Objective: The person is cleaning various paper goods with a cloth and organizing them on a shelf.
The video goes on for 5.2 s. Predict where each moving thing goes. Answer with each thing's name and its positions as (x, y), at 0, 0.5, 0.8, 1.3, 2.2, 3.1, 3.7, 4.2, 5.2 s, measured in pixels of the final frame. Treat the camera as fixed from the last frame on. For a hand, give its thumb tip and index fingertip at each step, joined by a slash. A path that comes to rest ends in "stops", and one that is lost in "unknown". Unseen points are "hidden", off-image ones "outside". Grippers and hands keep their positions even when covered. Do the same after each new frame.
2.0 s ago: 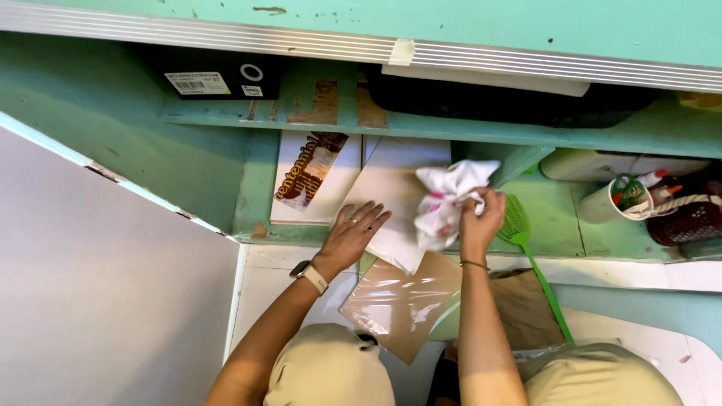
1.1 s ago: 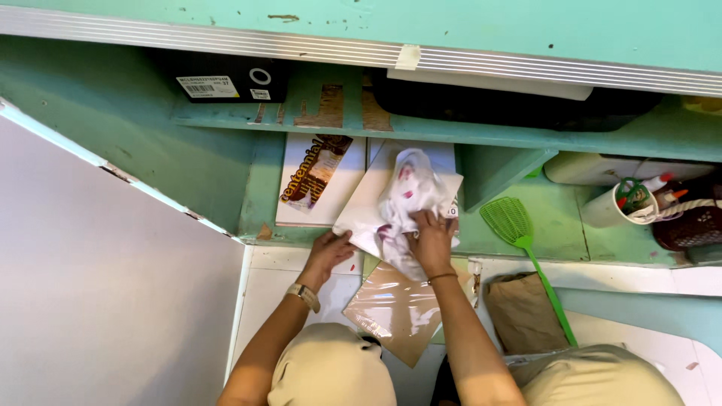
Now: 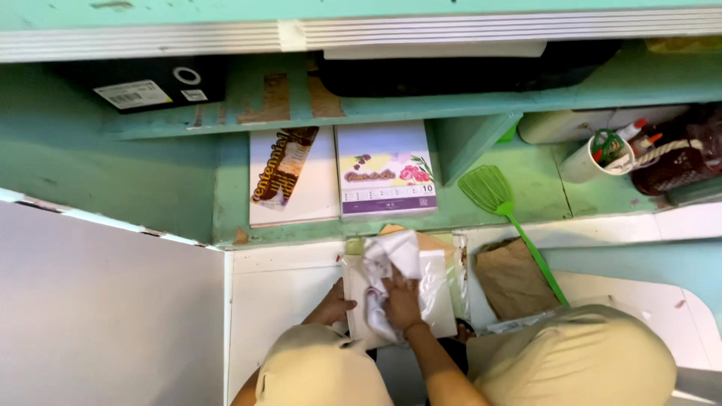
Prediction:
white cloth with pink print: (387, 271) (367, 266) (450, 243) (434, 201) (478, 212) (469, 211) (436, 217) (371, 225) (438, 206)
teal floral pack of cream paper: (406, 295) (406, 292) (382, 240) (398, 212) (359, 229) (355, 204) (355, 212) (361, 195) (340, 234)
left hand: (360, 301)/(347, 277) (354, 289)/(353, 267) (343, 245)/(346, 222) (375, 224)/(389, 217) (321, 191)/(320, 189) (268, 156)/(271, 145) (299, 204)/(294, 206) (329, 232)/(313, 214) (289, 228)/(300, 208)
right hand: (384, 304)/(379, 279) (369, 299)/(368, 286) (435, 254)/(447, 238) (421, 210)/(440, 193) (497, 206)/(507, 205) (455, 201)/(474, 190) (413, 227)/(418, 199) (345, 263)/(334, 231) (430, 218)/(438, 184)

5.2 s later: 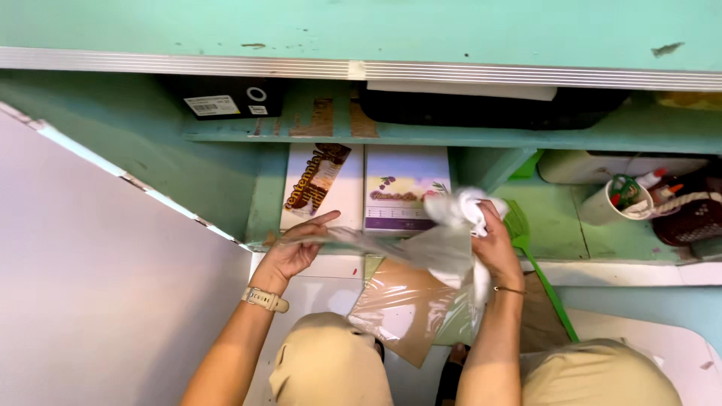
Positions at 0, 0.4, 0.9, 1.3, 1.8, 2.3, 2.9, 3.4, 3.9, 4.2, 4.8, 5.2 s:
white cloth with pink print: (460, 226) (452, 255) (391, 222) (455, 217) (453, 204) (453, 213) (484, 238) (465, 237) (434, 233) (448, 236) (382, 221) (348, 299)
teal floral pack of cream paper: (367, 242) (390, 194) (421, 245) (389, 239) (402, 231) (397, 234) (404, 242) (294, 217) (295, 188) (318, 189) (298, 178) (310, 177)
left hand: (321, 232)/(332, 216) (337, 215)/(331, 205) (354, 245)/(355, 236) (353, 244)/(354, 232) (365, 250)/(356, 230) (365, 262)/(355, 231) (362, 268)/(358, 237) (279, 277)/(260, 260) (321, 224)/(295, 229) (340, 231)/(342, 227) (307, 208)/(310, 209) (334, 216)/(341, 218)
right hand: (451, 236)/(461, 206) (452, 225)/(458, 219) (367, 249)/(352, 222) (409, 229)/(412, 200) (410, 212)/(418, 193) (415, 223)/(424, 205) (439, 225)/(454, 212) (490, 220)/(482, 230) (446, 214)/(443, 222) (459, 213)/(456, 221) (344, 215)/(345, 192) (347, 298)/(345, 289)

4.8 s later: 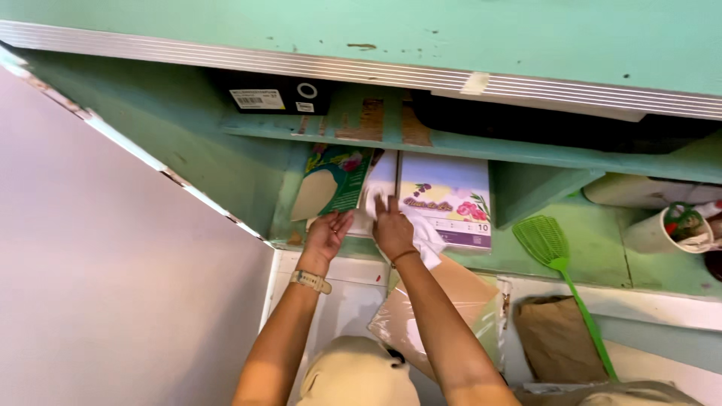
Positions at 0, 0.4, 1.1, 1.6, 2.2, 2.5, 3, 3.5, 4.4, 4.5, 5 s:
white cloth with pink print: (415, 233) (371, 310) (446, 275) (437, 278) (493, 273) (532, 275) (423, 248) (456, 298) (482, 321) (484, 322) (489, 327)
teal floral pack of cream paper: (333, 183) (344, 182) (353, 192) stops
peach butterfly paper pack: (438, 310) (438, 310) (426, 317) (436, 332) (490, 302) (504, 269) (505, 278) (447, 311) (434, 313) stops
left hand: (337, 212)/(340, 213) (364, 223)/(370, 225) (389, 326)/(378, 295) (386, 334)/(382, 304) (392, 283)/(399, 285) (386, 251)/(391, 244) (412, 274)/(414, 256) (401, 313)/(401, 289) (378, 320)/(380, 296) stops
right hand: (376, 224)/(378, 200) (371, 309)/(369, 299) (447, 291)/(453, 264) (436, 295)/(435, 263) (493, 275)/(481, 249) (535, 273)/(526, 258) (430, 243)/(445, 220) (421, 305)/(442, 288) (451, 324)/(467, 303) (451, 325)/(468, 304) (460, 321)/(473, 300)

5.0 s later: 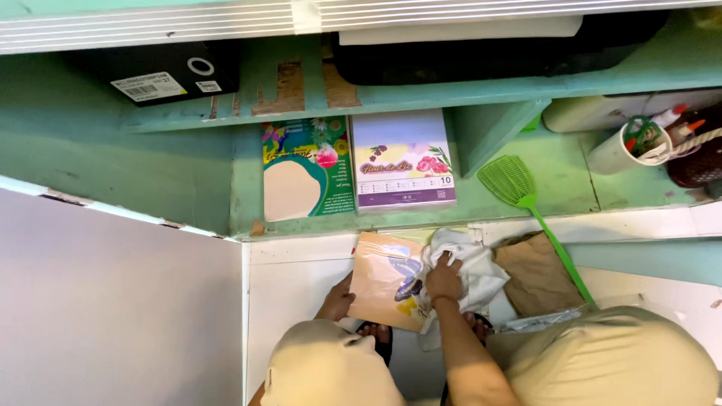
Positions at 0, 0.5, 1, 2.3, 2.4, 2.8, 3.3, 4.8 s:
white cloth with pink print: (465, 274) (467, 266) (485, 193) (451, 203) (432, 207) (437, 205) (409, 231) (457, 217)
peach butterfly paper pack: (395, 281) (400, 282) (385, 233) (389, 196) (387, 194) (385, 193) (392, 187) (372, 190)
left hand: (359, 293)/(356, 268) (360, 294)/(358, 275) (335, 253)/(333, 228) (338, 216)/(346, 215) (336, 206)/(351, 212) (340, 211)/(347, 213) (348, 203)/(363, 210) (345, 237)/(345, 226)
right hand: (437, 274)/(447, 251) (442, 272)/(449, 253) (472, 201)/(502, 193) (439, 216)/(451, 189) (408, 217)/(416, 191) (420, 223)/(424, 199) (357, 259)/(353, 230) (442, 204)/(460, 200)

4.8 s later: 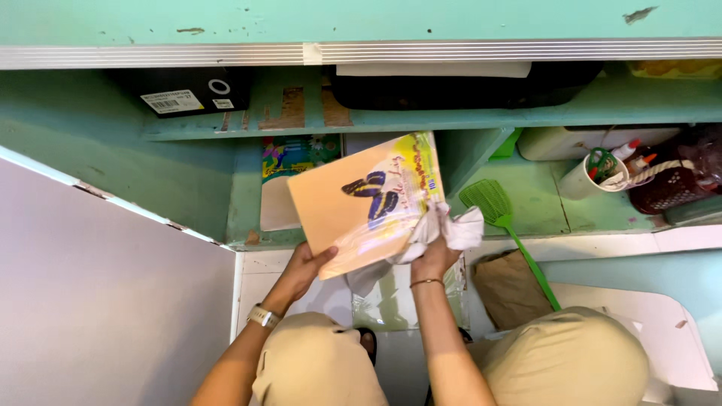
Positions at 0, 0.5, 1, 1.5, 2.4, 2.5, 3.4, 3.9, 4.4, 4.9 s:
white cloth with pink print: (444, 231) (460, 203) (432, 193) (408, 217) (431, 254) (452, 258) (464, 225) (415, 274) (474, 224) (417, 214)
peach butterfly paper pack: (368, 203) (358, 236) (385, 212) (373, 231) (370, 273) (372, 269) (361, 267) (360, 224) (374, 218) (366, 220)
left hand: (342, 244)/(342, 235) (313, 260)/(315, 252) (390, 254)/(382, 199) (381, 259)/(377, 217) (350, 251)/(353, 238) (355, 250)/(360, 234) (357, 239)/(349, 251) (340, 189)/(346, 205) (336, 225)/(333, 216) (334, 246)/(324, 228)
right hand: (431, 218)/(448, 216) (463, 183)/(451, 185) (399, 214)/(405, 201) (425, 202)/(404, 200) (372, 241)/(401, 226) (407, 240)/(416, 237) (475, 218)/(465, 224) (449, 233)/(429, 221) (459, 223)/(478, 219) (397, 237)/(418, 215)

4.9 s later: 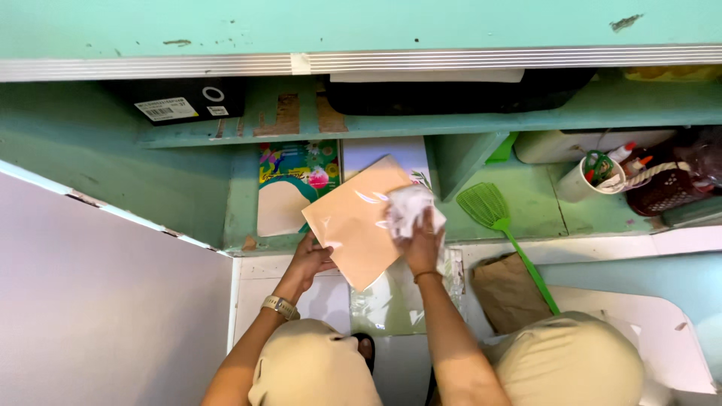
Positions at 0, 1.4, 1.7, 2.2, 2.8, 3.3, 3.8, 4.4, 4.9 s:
white cloth with pink print: (414, 217) (445, 224) (445, 222) (434, 229) (444, 239) (464, 242) (429, 278) (444, 283) (446, 284)
peach butterfly paper pack: (363, 222) (286, 176) (247, 175) (301, 191) (309, 186) stops
left hand: (332, 248)/(322, 231) (253, 215)/(264, 191) (218, 208)/(228, 184) (304, 234)/(316, 225) (331, 230)/(337, 219) (360, 277)/(352, 251) (370, 287)/(356, 269) (363, 288)/(359, 272) (372, 282)/(360, 254)
right hand: (395, 239)/(416, 217) (451, 232)/(462, 216) (448, 230)/(460, 216) (439, 239)/(451, 221) (456, 242)/(466, 231) (451, 253)/(471, 235) (414, 289)/(417, 276) (434, 293)/(453, 279) (439, 293)/(457, 281)

